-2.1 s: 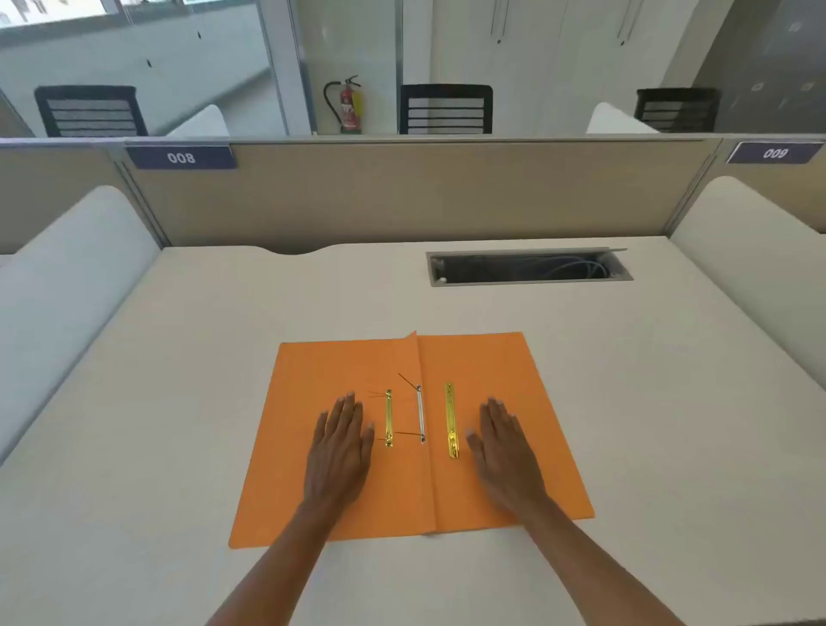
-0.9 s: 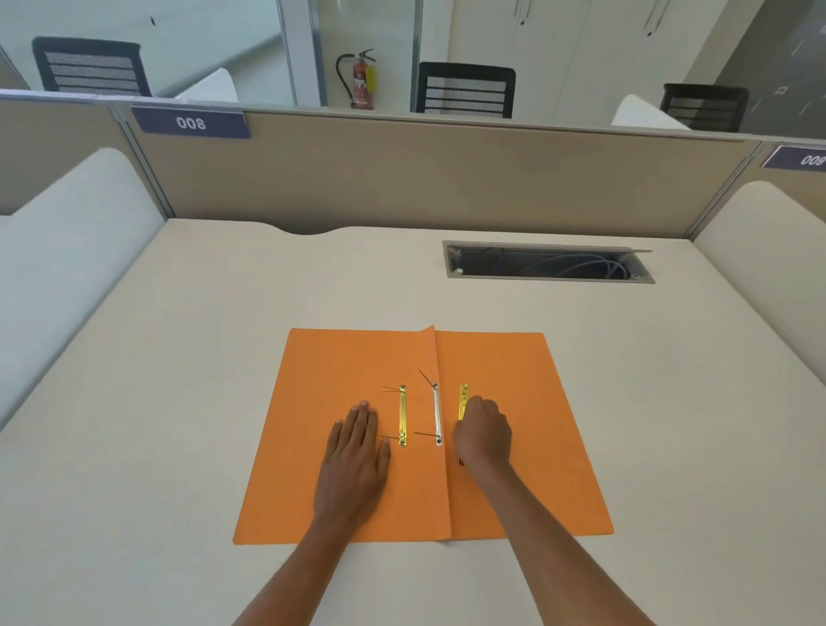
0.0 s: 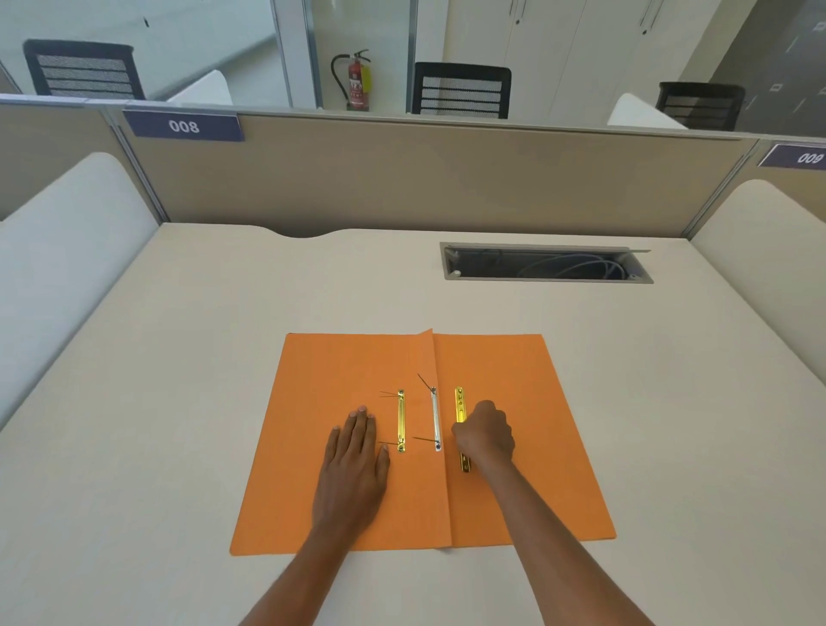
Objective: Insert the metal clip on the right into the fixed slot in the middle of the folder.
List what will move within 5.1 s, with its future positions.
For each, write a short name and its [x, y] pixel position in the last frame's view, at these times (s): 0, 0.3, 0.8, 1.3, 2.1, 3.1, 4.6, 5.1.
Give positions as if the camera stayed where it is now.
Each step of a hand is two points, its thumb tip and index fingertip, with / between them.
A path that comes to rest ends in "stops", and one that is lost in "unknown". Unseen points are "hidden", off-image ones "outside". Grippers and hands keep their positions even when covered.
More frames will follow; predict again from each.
long gold metal clip bar: [462, 427] [462, 429] [458, 427] [452, 393] [453, 410] [444, 409] stops
left hand: [383, 449]/[369, 421] [383, 449]/[369, 420] [383, 449]/[369, 422] [383, 447]/[370, 418] [426, 390]/[431, 388] [426, 394]/[437, 393] [437, 436]/[446, 440] [437, 441]/[448, 443]
right hand: [462, 428]/[473, 421] [463, 442]/[477, 428] [467, 444]/[477, 430] [447, 415]/[446, 417] [453, 425]/[447, 426] [448, 418]/[443, 422] stops

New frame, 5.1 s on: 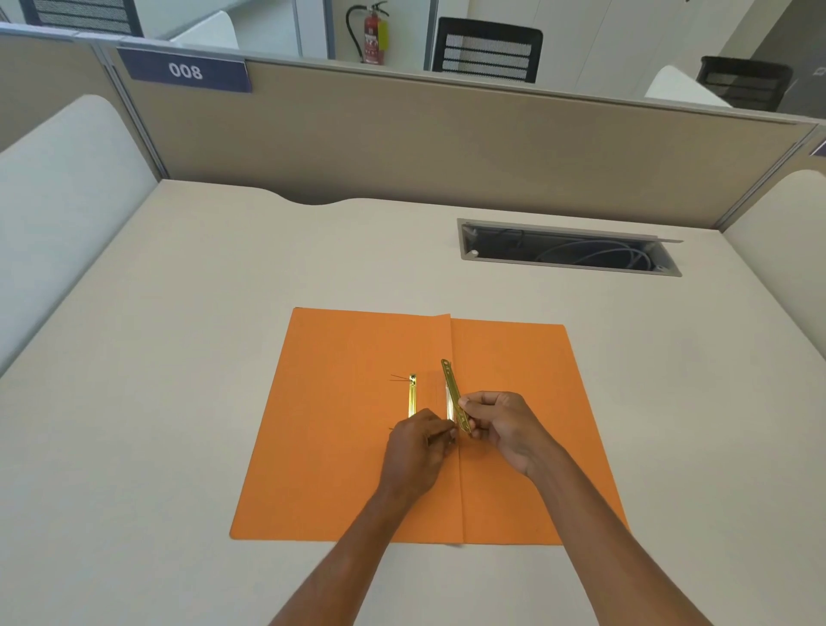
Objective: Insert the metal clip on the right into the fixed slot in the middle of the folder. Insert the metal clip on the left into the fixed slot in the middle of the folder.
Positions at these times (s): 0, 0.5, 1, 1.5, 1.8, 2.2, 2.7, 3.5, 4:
left hand: [448, 432]/[459, 435] [447, 431]/[461, 430] [444, 434]/[458, 435] [447, 432]/[460, 434] [445, 436]/[456, 426] [433, 435]/[430, 415] [446, 452]/[435, 426] [445, 447]/[450, 412] [446, 447]/[452, 415]
right hand: [457, 407]/[455, 408] [458, 405]/[456, 407] [458, 403]/[456, 406] [459, 411]/[457, 413] [453, 417]/[453, 424] [450, 418]/[454, 430] [453, 420]/[464, 432] [459, 423]/[461, 436] [448, 430]/[449, 434]

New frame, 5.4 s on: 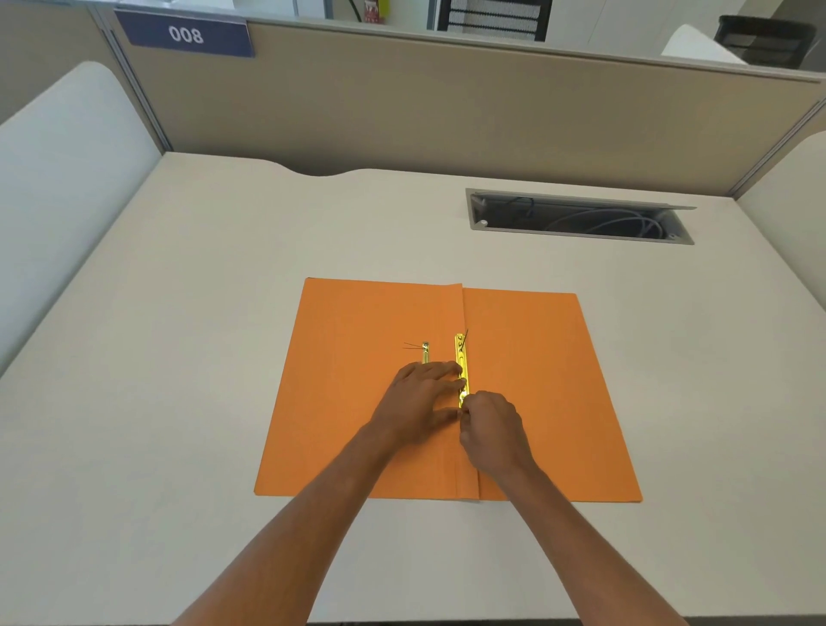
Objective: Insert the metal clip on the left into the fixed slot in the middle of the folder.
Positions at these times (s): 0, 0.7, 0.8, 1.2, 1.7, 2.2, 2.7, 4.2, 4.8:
right hand: [467, 409]/[466, 418] [465, 441]/[465, 441] [466, 428]/[467, 433] [473, 397]/[470, 402] [465, 338]/[465, 347] [461, 337]/[469, 345] [460, 338]/[469, 341] [456, 329]/[467, 330] [494, 358]/[496, 360]

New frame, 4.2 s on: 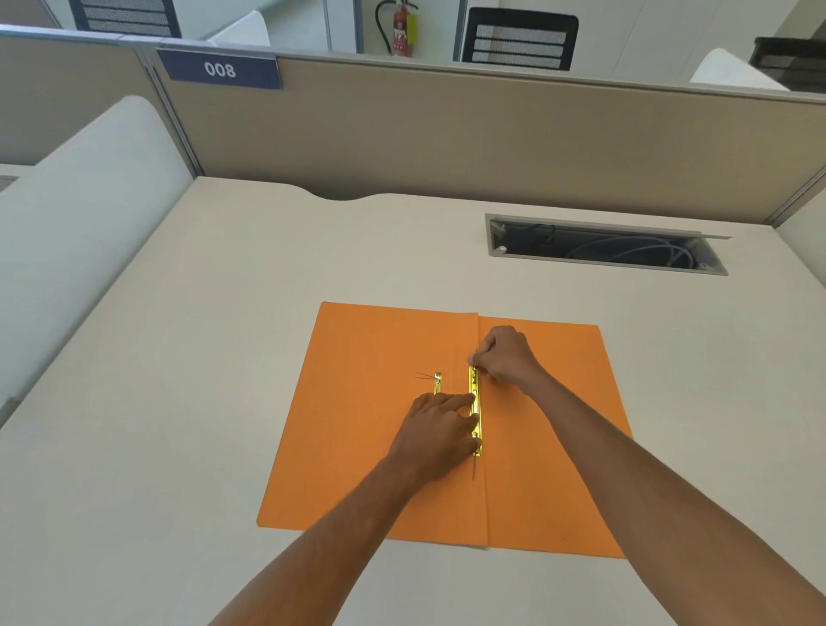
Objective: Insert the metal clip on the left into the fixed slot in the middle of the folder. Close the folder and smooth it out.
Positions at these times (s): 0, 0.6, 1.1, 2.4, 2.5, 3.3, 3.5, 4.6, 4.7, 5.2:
orange paper folder: [461, 426] [461, 426] [461, 426] [461, 426] [461, 426] [461, 426] [469, 427] [467, 418] [484, 421] [546, 424]
left hand: [478, 436]/[476, 420] [477, 439]/[478, 424] [448, 425]/[448, 392] [295, 424]/[269, 435] [293, 421]/[271, 436] [293, 455]/[273, 446] [294, 447]/[270, 453] [344, 376]/[345, 392] [391, 358]/[397, 371] [667, 408]/[608, 388]
right hand: [470, 360]/[481, 361] [508, 393]/[510, 394] [519, 427]/[544, 411] [449, 456]/[473, 437] [450, 455]/[472, 436] [452, 455]/[475, 438] [451, 455]/[474, 435] [480, 445]/[472, 416] [499, 448]/[485, 422] [709, 431]/[629, 430]

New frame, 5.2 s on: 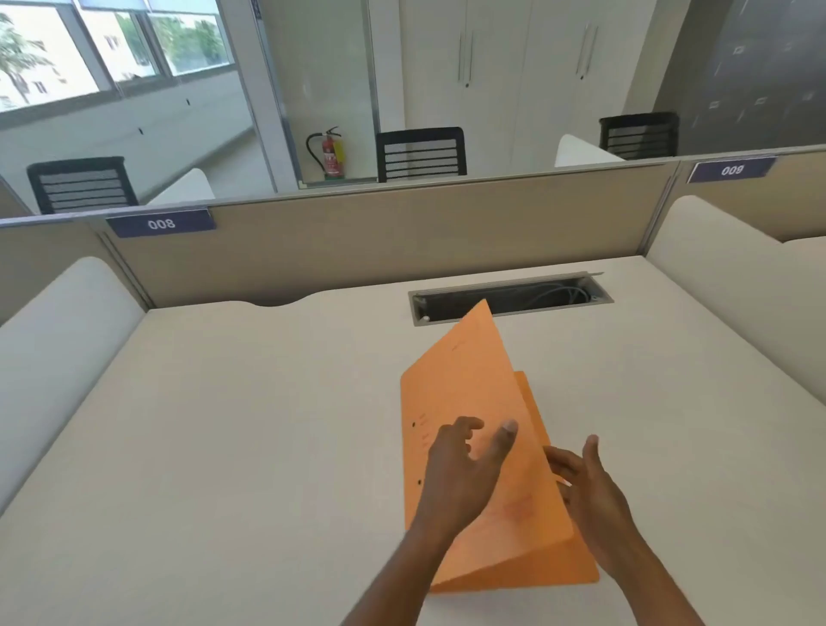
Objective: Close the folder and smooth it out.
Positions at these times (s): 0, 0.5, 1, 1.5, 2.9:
orange paper folder: [490, 467] [487, 478] [484, 478] [455, 467] [332, 382]
left hand: [513, 422]/[489, 418] [441, 503]/[426, 476] [425, 453]/[415, 455] [397, 462]/[389, 455] [272, 375]/[268, 378]
right hand: [585, 436]/[535, 451] [555, 500]/[564, 491] [560, 497]/[561, 499] [523, 463]/[519, 481] [374, 368]/[376, 374]

